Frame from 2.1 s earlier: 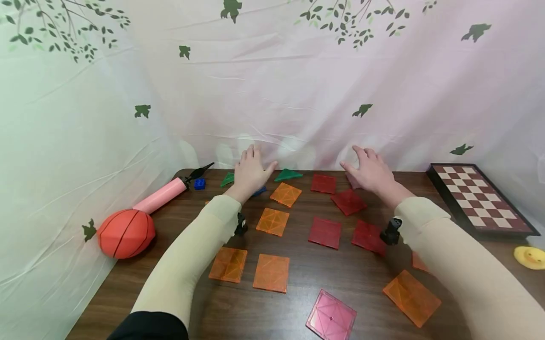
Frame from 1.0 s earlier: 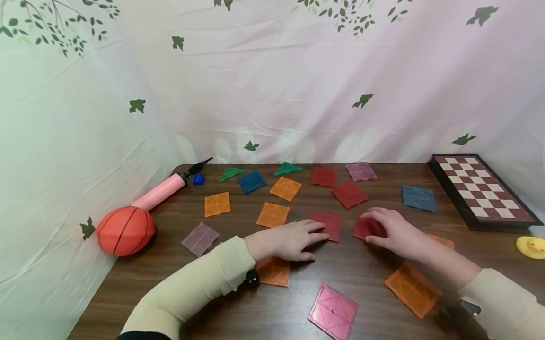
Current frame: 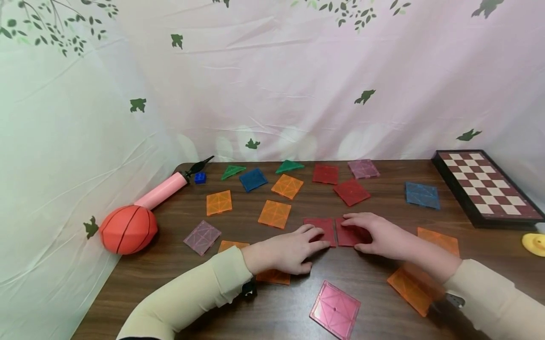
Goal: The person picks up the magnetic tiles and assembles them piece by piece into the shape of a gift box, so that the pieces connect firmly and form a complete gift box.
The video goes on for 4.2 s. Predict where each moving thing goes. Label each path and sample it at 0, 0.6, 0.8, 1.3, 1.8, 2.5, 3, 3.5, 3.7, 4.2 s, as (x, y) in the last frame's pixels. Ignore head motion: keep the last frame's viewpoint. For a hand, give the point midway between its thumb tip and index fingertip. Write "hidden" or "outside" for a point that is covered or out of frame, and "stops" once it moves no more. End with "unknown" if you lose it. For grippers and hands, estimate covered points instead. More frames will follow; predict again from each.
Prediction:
red square magnetic tile: (352, 193) (352, 193) (348, 192) (343, 199) (342, 206) stops
orange square magnetic tile: (287, 186) (287, 186) (287, 186) (287, 186) (287, 186) (287, 186) (298, 187) (311, 199) (315, 203) (316, 205)
left hand: (326, 257) (326, 256) (326, 257) (325, 256) (326, 255) (292, 202) (307, 205) (315, 217) (318, 221) (326, 228)
right hand: (354, 238) (357, 212) (357, 201) (351, 208) (350, 218) (347, 231) stops

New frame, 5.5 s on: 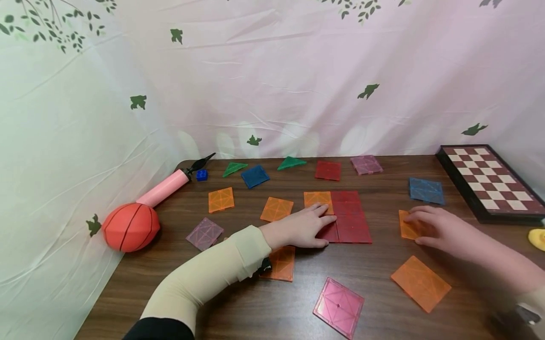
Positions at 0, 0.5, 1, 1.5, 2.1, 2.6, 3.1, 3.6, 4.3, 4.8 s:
orange square magnetic tile: (416, 226) (383, 205) (373, 203) stops
orange square magnetic tile: (421, 283) (421, 283) (421, 283) (420, 283) (405, 252) (390, 232) (385, 229) stops
orange square magnetic tile: (277, 210) (277, 210) (277, 210) (277, 210) (277, 210) (277, 210) (277, 210) (280, 210) (287, 223) (292, 227)
right hand: (416, 234) (385, 212) (379, 207) (412, 262) (403, 261) (392, 239) (384, 236) (375, 231) (375, 230) unknown

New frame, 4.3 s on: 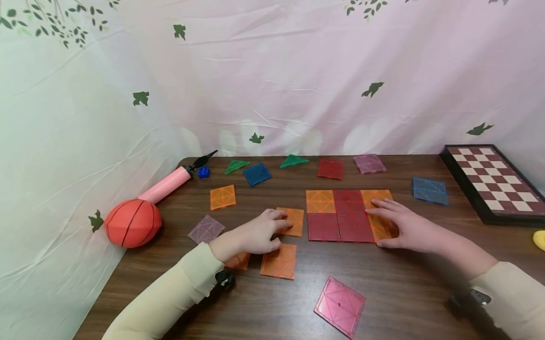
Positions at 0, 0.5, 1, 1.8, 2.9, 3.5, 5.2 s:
blue square magnetic tile: (257, 174) (257, 174) (257, 173) (274, 189) (294, 198) stops
purple square magnetic tile: (370, 163) (370, 163) (370, 163) (370, 163) (370, 163) (370, 163) (346, 176)
left hand: (290, 233) (291, 228) (272, 182) (281, 206) (301, 217) (307, 220) unknown

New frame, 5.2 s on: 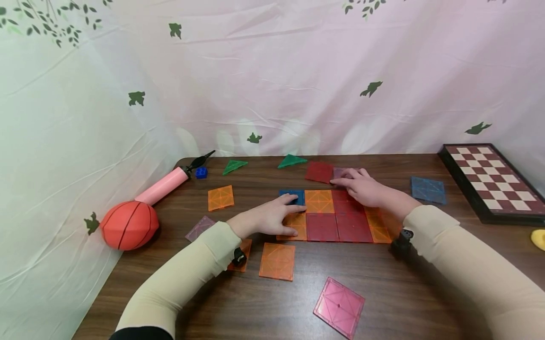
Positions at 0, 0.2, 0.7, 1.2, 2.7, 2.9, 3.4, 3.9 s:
pinkish-red square magnetic tile: (339, 307) (339, 307) (339, 307) (339, 307) (339, 307) (339, 307) (342, 308) (360, 276)
right hand: (345, 187) (344, 188) (339, 186) (323, 180) (358, 210) (373, 221) (379, 228) (379, 228)

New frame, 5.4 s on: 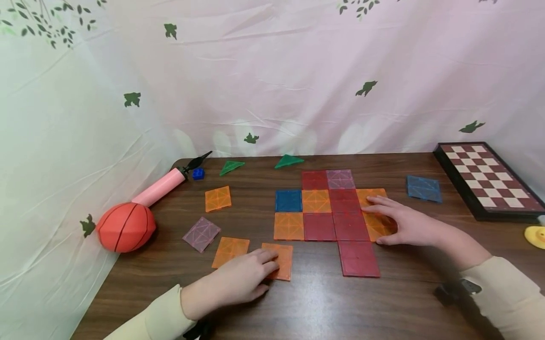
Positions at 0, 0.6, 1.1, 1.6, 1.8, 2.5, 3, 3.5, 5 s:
red square magnetic tile: (319, 227) (319, 227) (311, 227) (305, 227) stops
red square magnetic tile: (351, 227) (351, 227) (342, 227) (336, 227) stops
red square magnetic tile: (344, 200) (344, 200) (336, 201) (331, 201) stops
orange square magnetic tile: (316, 201) (316, 201) (309, 201) (303, 202) stops
orange square magnetic tile: (372, 198) (372, 198) (365, 199) (359, 200) (359, 200) (360, 201) (356, 194) (351, 191) (349, 191)
orange square magnetic tile: (381, 227) (381, 227) (373, 227) (366, 227) (367, 227) (369, 228) (365, 222) (358, 218) (356, 217)
orange square magnetic tile: (289, 226) (289, 226) (281, 227) (275, 227) stops
blue square magnetic tile: (289, 201) (289, 201) (282, 201) (276, 202) stops
purple square magnetic tile: (340, 179) (340, 179) (334, 180) (328, 180) stops
red square magnetic tile: (314, 180) (314, 180) (308, 180) (302, 181) stops
pinkish-red square magnetic tile: (359, 259) (359, 259) (349, 259) (342, 260) (342, 260) (344, 258) (345, 252) (345, 238) (341, 235)
orange square magnetic tile: (276, 262) (317, 259) (316, 259) (309, 260) (311, 263) (314, 264) hidden hidden (305, 235)
left hand: (280, 279) (315, 276) (317, 276) (320, 271) (330, 268) (336, 263) (340, 259) (345, 249) (264, 199)

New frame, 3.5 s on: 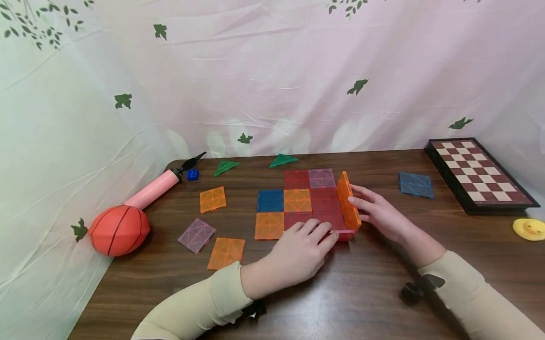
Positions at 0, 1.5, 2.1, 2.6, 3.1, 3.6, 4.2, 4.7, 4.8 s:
red square magnetic tile: (297, 220) (297, 220) (297, 220) (297, 220) (297, 220) (298, 219) (292, 209) (290, 204) (289, 204)
red square magnetic tile: (330, 220) (330, 220) (330, 220) (330, 220) (330, 220) (328, 218) (313, 221) (295, 223) (295, 223)
red square magnetic tile: (325, 199) (325, 199) (325, 199) (325, 199) (325, 199) (325, 199) (325, 205) (323, 217) (322, 217)
orange square magnetic tile: (297, 200) (297, 200) (297, 200) (297, 200) (297, 200) (297, 200) (304, 193) (316, 198) (316, 199)
orange square magnetic tile: (344, 189) (342, 189) (342, 189) (342, 188) (342, 189) (341, 189) (343, 206) (334, 230) (334, 231)
orange square magnetic tile: (352, 215) (350, 215) (350, 215) (349, 215) (349, 215) (349, 214) (327, 227) (300, 238) (300, 238)
orange square magnetic tile: (269, 226) (269, 225) (272, 220) (280, 215) (281, 215) (281, 215) (276, 192) (285, 184) (286, 184)
blue square magnetic tile: (271, 200) (270, 199) (272, 193) (279, 186) (281, 186) (280, 186) (293, 177) (312, 179) (313, 179)
purple square magnetic tile: (322, 178) (322, 178) (322, 178) (322, 178) (322, 178) (322, 178) (342, 188) (351, 211) (352, 213)
red square magnetic tile: (296, 179) (296, 179) (296, 179) (296, 179) (296, 179) (296, 179) (320, 177) (342, 193) (342, 194)
pinkish-red square magnetic tile: (339, 235) (335, 233) (335, 233) (335, 233) (335, 233) (335, 232) (302, 234) (279, 226) (279, 226)
orange square magnetic tile: hidden (300, 233) (300, 233) (300, 233) (300, 233) (300, 234) (277, 215) (273, 198) (273, 198)
left hand: (339, 246) (258, 199) (268, 203) (284, 204) (285, 211) (285, 215) (272, 197) (275, 182) (275, 182)
right hand: (355, 191) (351, 192) (352, 192) (351, 192) (354, 182) (349, 174) (361, 192) (362, 217) (362, 215)

